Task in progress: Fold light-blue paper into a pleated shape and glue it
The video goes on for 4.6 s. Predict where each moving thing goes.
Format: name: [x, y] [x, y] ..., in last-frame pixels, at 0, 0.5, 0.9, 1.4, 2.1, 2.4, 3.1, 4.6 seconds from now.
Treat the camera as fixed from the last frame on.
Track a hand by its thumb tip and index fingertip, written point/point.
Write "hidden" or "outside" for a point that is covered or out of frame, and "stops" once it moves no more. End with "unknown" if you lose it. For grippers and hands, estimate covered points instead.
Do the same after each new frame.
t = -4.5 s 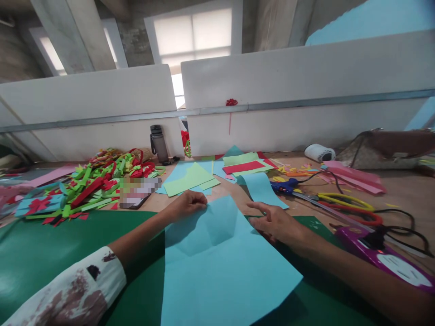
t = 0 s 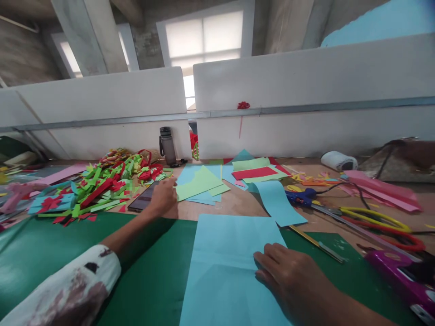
large creased light-blue paper sheet: [237, 272] [235, 268] [239, 275] [244, 283] [241, 281] [242, 287] [245, 287] [255, 290]
left hand: [179, 189]/[178, 183] [162, 183]/[160, 179] [163, 181]/[162, 177] [204, 211]/[199, 209] [204, 244]/[204, 218] [212, 241]/[207, 221] [222, 223]/[215, 212] [218, 244]/[225, 235]
right hand: [260, 266]/[260, 273] [260, 267]/[261, 272] [260, 269]/[261, 274] [259, 277]/[259, 281] [255, 323]/[236, 283] outside/[224, 278] outside/[216, 281] [251, 283]/[245, 285]

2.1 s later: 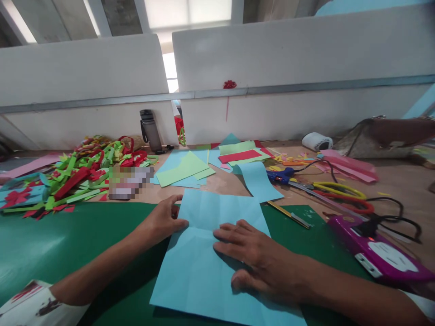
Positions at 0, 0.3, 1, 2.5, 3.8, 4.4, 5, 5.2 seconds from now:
large creased light-blue paper sheet: [221, 252] [221, 256] [223, 255] [233, 257] [229, 261] [250, 249] [252, 251] [253, 251]
left hand: [187, 223]/[188, 200] [194, 220]/[192, 202] [204, 202]/[199, 194] [201, 222]/[209, 214] [206, 222]/[195, 228] [207, 260]/[213, 243] [212, 259]/[214, 245] [210, 255]/[212, 248]
right hand: [230, 284]/[215, 253] [222, 295]/[204, 250] [217, 300]/[196, 254] [229, 252]/[223, 254] [214, 226]/[203, 224] [223, 223]/[210, 196] [225, 222]/[221, 228] [226, 219]/[218, 226]

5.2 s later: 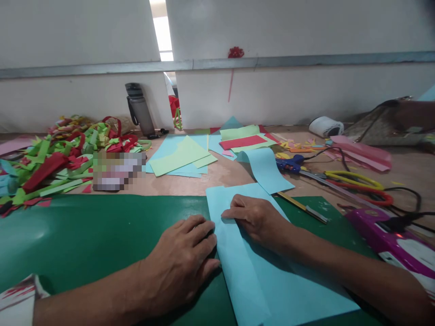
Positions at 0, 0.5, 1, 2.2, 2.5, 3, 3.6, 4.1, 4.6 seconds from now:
large creased light-blue paper sheet: [268, 254] [266, 255] [257, 273] [246, 289] [243, 289] [242, 283] [247, 292] stops
left hand: [219, 260]/[220, 249] [217, 252]/[217, 249] [224, 212]/[214, 203] [217, 225]/[222, 236] [213, 210]/[222, 217] [213, 213]/[217, 221] [202, 230]/[209, 233] [230, 258]/[206, 255] [204, 232]/[199, 237]
right hand: [234, 214]/[224, 221] [234, 211]/[218, 211] [234, 220]/[230, 224] [234, 210]/[218, 206] [234, 204]/[215, 202] [238, 205]/[220, 205] [238, 214]/[218, 211] [225, 234]/[219, 239] [234, 220]/[235, 232]

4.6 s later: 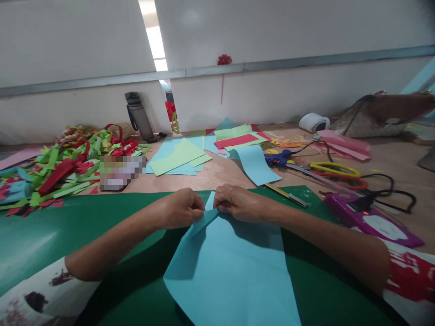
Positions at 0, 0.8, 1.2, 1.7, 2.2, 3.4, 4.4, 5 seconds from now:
large creased light-blue paper sheet: [235, 264] [234, 267] [235, 265] [232, 261] [234, 264] [235, 279] [234, 262] [232, 262]
left hand: [198, 218]/[194, 221] [202, 217]/[199, 216] [203, 217]/[201, 216] [203, 218]/[201, 217] [204, 217]/[201, 217] [203, 212]/[197, 218] [204, 207]/[205, 213] [212, 215]/[206, 213]
right hand: [224, 207]/[225, 217] [216, 210]/[217, 213] [226, 207]/[216, 209] [225, 207]/[215, 199] [219, 215]/[215, 204] [199, 236]/[203, 190] [225, 209]/[215, 175] [229, 207]/[215, 191]

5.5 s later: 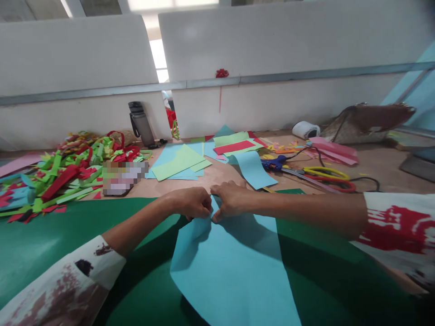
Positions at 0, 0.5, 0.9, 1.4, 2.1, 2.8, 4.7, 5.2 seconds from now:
large creased light-blue paper sheet: [232, 263] [236, 260] [235, 258] [228, 246] [230, 227] [215, 236] [212, 226] [204, 236]
left hand: [205, 216]/[207, 219] [204, 217]/[206, 220] [203, 216]/[204, 220] [195, 208]/[196, 209] [215, 251]/[207, 227] [214, 316]/[220, 288] [209, 268]/[214, 271] [215, 236]/[210, 245]
right hand: [213, 222]/[211, 198] [217, 219]/[211, 185] [236, 200]/[221, 183] [277, 248]/[256, 241] [243, 254]/[238, 260] [235, 189]/[223, 195] [242, 188]/[228, 204] [268, 222]/[230, 208]

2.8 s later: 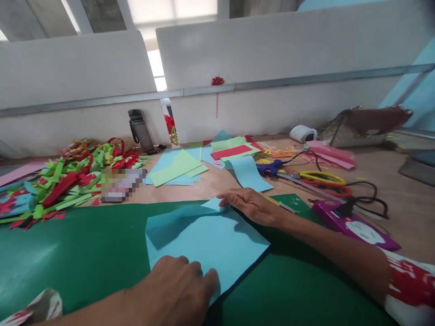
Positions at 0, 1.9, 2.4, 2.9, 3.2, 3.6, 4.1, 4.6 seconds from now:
large creased light-blue paper sheet: [204, 243] [201, 233] [192, 242] [192, 241] [194, 246] [194, 245] [194, 246] [191, 243]
left hand: [198, 325]/[208, 296] [197, 275]/[202, 279] [202, 243]/[198, 251] [213, 263]/[209, 246] [201, 247]/[197, 250] [216, 242]/[206, 246] [206, 237]/[192, 239] [203, 239]/[211, 215]
right hand: [225, 195]/[215, 200] [231, 194]/[220, 210] [253, 228]/[221, 213] unknown

